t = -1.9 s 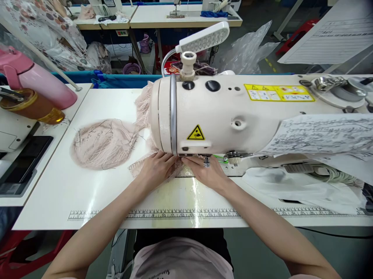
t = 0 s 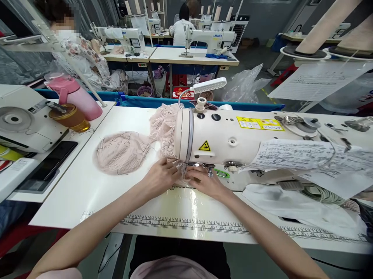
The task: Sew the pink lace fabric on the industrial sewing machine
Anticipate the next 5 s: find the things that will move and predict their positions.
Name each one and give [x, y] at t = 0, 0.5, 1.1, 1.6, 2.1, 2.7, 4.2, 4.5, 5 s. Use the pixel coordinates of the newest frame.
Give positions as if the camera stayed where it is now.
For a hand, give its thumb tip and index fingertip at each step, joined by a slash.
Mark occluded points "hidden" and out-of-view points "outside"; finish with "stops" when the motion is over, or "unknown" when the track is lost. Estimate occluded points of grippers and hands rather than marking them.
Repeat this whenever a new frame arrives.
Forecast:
left hand: [174, 172]/[176, 177] [179, 173]/[186, 171] [176, 177]/[189, 171] [174, 178]/[188, 169] stops
right hand: [189, 177]/[185, 178] [190, 179]/[183, 179] [189, 179]/[183, 181] [185, 179]/[179, 181] [184, 179]/[178, 179] [193, 175]/[187, 175] [198, 173]/[190, 169] [194, 173]/[186, 171] [190, 174]/[185, 174]

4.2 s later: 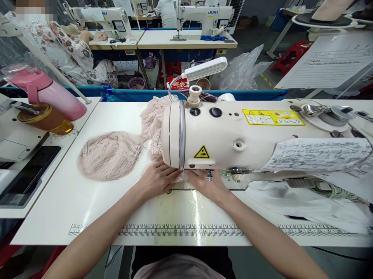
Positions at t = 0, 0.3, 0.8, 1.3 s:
right hand: [197, 174]/[187, 169] [192, 175]/[183, 172] [188, 175]/[182, 176] [189, 175]/[183, 175]

